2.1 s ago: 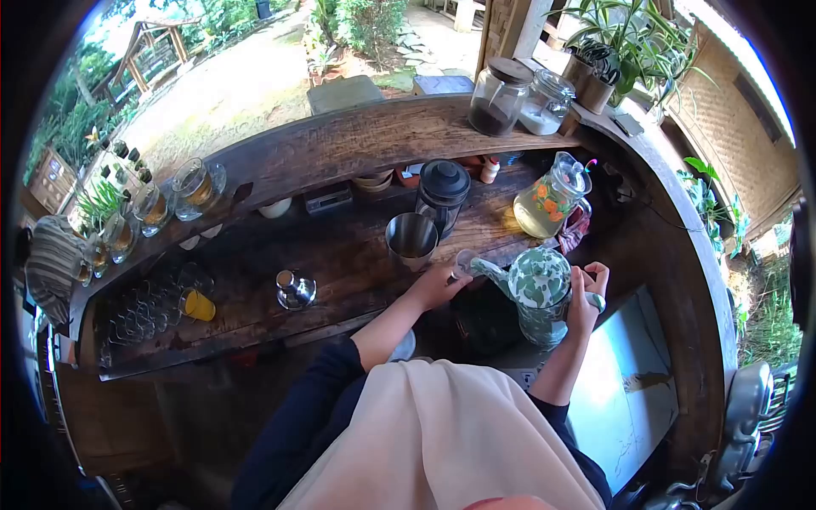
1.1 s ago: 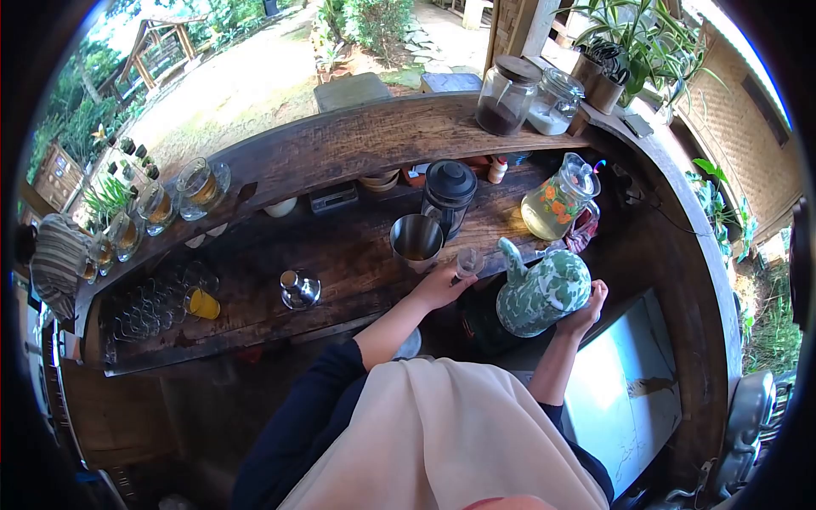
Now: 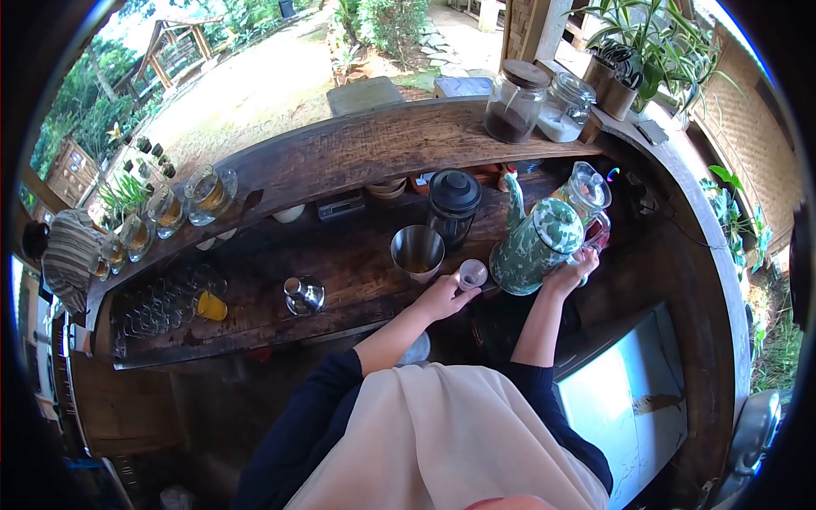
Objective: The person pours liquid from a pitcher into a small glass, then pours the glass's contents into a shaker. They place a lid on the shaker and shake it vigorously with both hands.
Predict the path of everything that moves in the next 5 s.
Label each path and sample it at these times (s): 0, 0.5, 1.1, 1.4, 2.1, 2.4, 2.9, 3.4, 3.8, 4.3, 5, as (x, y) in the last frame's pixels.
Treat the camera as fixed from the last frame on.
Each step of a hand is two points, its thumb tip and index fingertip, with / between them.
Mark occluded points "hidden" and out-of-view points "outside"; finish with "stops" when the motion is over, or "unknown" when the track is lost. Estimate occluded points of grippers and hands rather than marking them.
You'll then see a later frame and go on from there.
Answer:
green and white enamel pitcher: (534, 247) (525, 229) (520, 218) stops
small clear measuring glass: (471, 275) (471, 276) (470, 276) (470, 276) (472, 276) (473, 279) (474, 277) (487, 264) (460, 234) (442, 227) (494, 231)
left hand: (477, 290)/(473, 288) (477, 293)/(475, 282) (477, 291)/(474, 286) (477, 291)/(474, 286) (470, 294)/(475, 284) (469, 297)/(473, 288) (472, 299)/(475, 278) (482, 316)/(478, 275) stops
right hand: (596, 253)/(588, 247) (579, 235)/(572, 230) (560, 220)/(552, 217) (556, 221)/(557, 216) (460, 296)/(485, 264) (463, 293)/(483, 268) (466, 292)/(483, 266) (481, 277)/(499, 251) (456, 253)/(466, 217) (447, 242)/(420, 226) (484, 239)/(507, 208)

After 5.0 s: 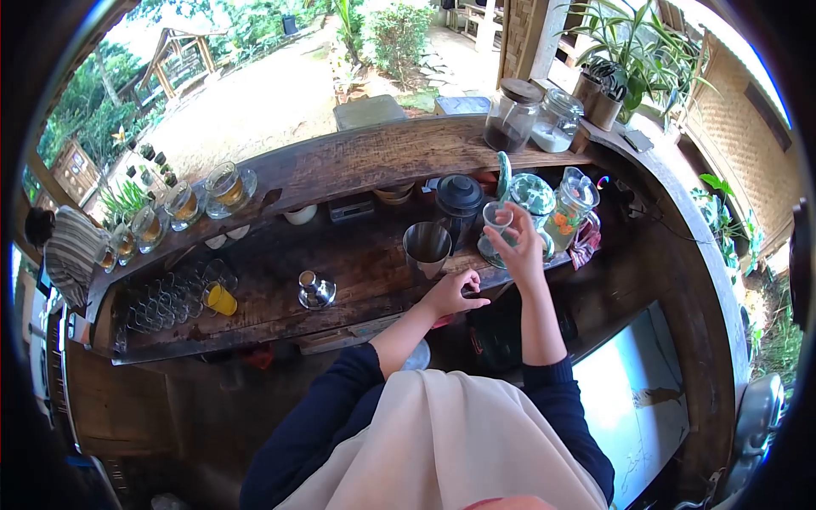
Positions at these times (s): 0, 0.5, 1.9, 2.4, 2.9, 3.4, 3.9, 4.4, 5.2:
small clear measuring glass: (496, 224) (488, 240) (478, 245) stops
steel cocktail shaker cup: (427, 246) (427, 246) (425, 250) (410, 258) (368, 267) (305, 261) (244, 271) (234, 284) (243, 295)
left hand: (487, 307)/(478, 284) (424, 301)/(407, 292) (431, 279)/(408, 241) (416, 286)/(397, 247) (378, 295)/(356, 255) (329, 297)/(301, 252) (276, 304)/(247, 264) (266, 309)/(240, 282) (274, 318)/(249, 293)
right hand: (487, 231)/(507, 204) (479, 246)/(497, 231) (438, 271)/(477, 241) (403, 280)/(442, 241) (371, 290)/(399, 247) (311, 291)/(333, 234) (259, 301)/(267, 241) (247, 310)/(249, 256) (259, 316)/(264, 268)

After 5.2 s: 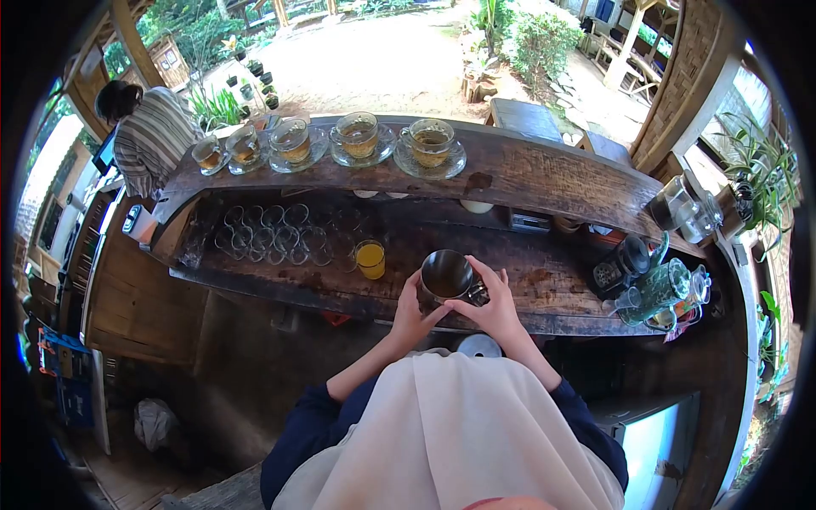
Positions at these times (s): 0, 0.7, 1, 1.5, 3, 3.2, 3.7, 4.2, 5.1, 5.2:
domed steel shaker lid: (478, 292) (487, 288) (488, 289) (508, 261) (449, 263) stops
left hand: (449, 308)/(425, 270) (449, 309)/(424, 273) (449, 309)/(424, 273) (447, 308)/(424, 272) (440, 308)/(417, 265) (436, 286)/(409, 237) (468, 257)/(474, 237) (467, 254)/(471, 243) stops
right hand: (448, 306)/(471, 257) (476, 294)/(500, 265) (481, 290)/(495, 270) (508, 267)/(522, 241) (442, 275)/(447, 243) (443, 275)/(447, 244) (450, 277)/(450, 248) (447, 278)/(448, 248) (450, 270)/(455, 243) (452, 268)/(458, 241)

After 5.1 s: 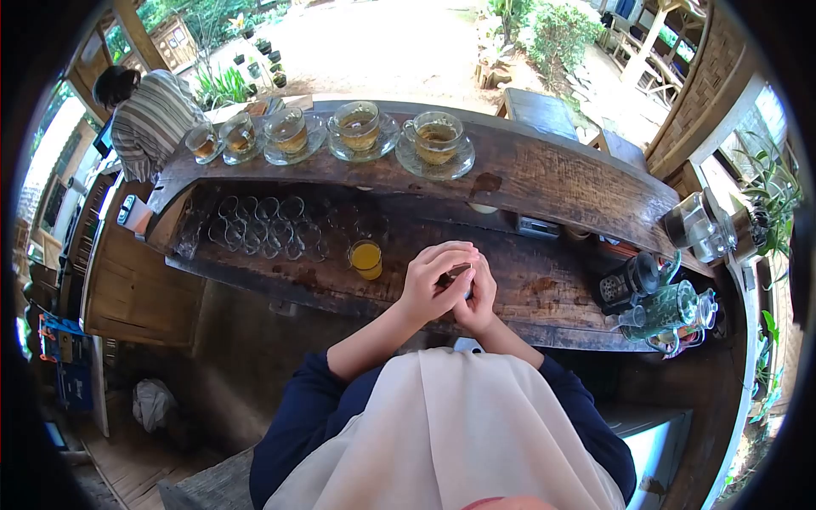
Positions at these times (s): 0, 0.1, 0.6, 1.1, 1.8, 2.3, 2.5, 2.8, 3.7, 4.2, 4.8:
domed steel shaker lid: (453, 277) (454, 276) (462, 277) (508, 293) (548, 307) (543, 292) stops
left hand: (467, 273)/(473, 258) (468, 272)/(472, 258) (473, 269)/(480, 257) (522, 287)/(532, 276) (566, 307)/(575, 294) (534, 335)/(519, 286) (534, 333)/(519, 281) (531, 331)/(516, 280) (529, 332)/(514, 280) stops
right hand: (449, 283)/(456, 254) (451, 281)/(459, 253) (458, 286)/(466, 257) (504, 300)/(514, 275) (540, 312)/(557, 288) (543, 303)/(560, 284) (542, 300)/(558, 281) (533, 291)/(546, 277) (536, 289)/(549, 276) (528, 295)/(535, 279) (532, 294)/(539, 277)

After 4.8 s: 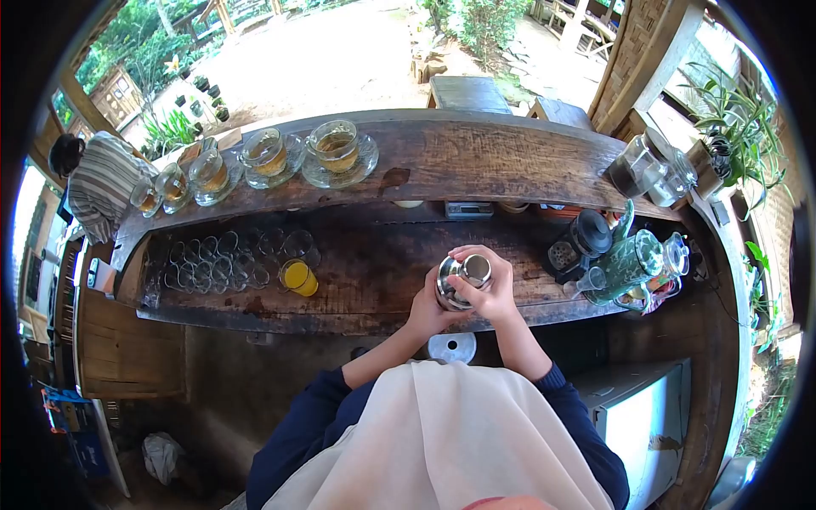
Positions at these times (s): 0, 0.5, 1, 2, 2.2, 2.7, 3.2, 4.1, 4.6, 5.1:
domed steel shaker lid: (467, 273) (469, 269) (473, 277) (468, 271) (466, 269) (484, 273) (468, 285) (455, 257) (456, 252) (474, 256)
right hand: (451, 281)/(457, 262) (464, 274)/(475, 247) (480, 289)/(484, 268) (469, 252)/(489, 250) (465, 250)/(487, 247) (569, 229)/(554, 157) (448, 254)/(438, 199) (439, 250)/(445, 245) (442, 239)/(449, 235) (473, 255)/(467, 244)

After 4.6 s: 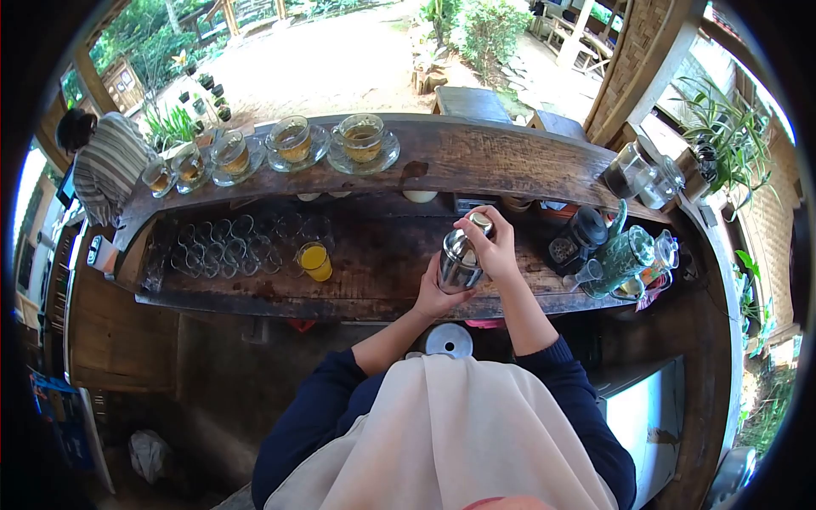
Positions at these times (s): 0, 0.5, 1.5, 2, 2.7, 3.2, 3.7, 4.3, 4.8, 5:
steel cocktail shaker cup: (458, 269) (472, 273) (709, 274) (726, 257) (774, 309) (732, 205) (331, 210) (179, 299) (155, 265) (199, 142)
domed steel shaker lid: (471, 237) (488, 241) (723, 316) (740, 275) (726, 391) (682, 304) (331, 403) (230, 451) (183, 420) (220, 159)
left hand: (473, 292)/(455, 252) (483, 298)/(467, 255) (686, 198)/(694, 209) (710, 183)/(724, 208) (772, 220)/(774, 224) (677, 118)/(702, 141) (304, 88)/(387, 69) (134, 168)/(169, 125) (127, 149)/(157, 107) (218, 117)/(244, 98)
right hand: (461, 222)/(466, 220) (489, 236)/(483, 228) (724, 362)/(755, 352) (742, 316)/(765, 304) (734, 389)/(770, 390) (710, 349)/(739, 359) (337, 371)/(295, 409) (230, 403)/(229, 442) (191, 376)/(184, 404) (182, 213)/(152, 183)

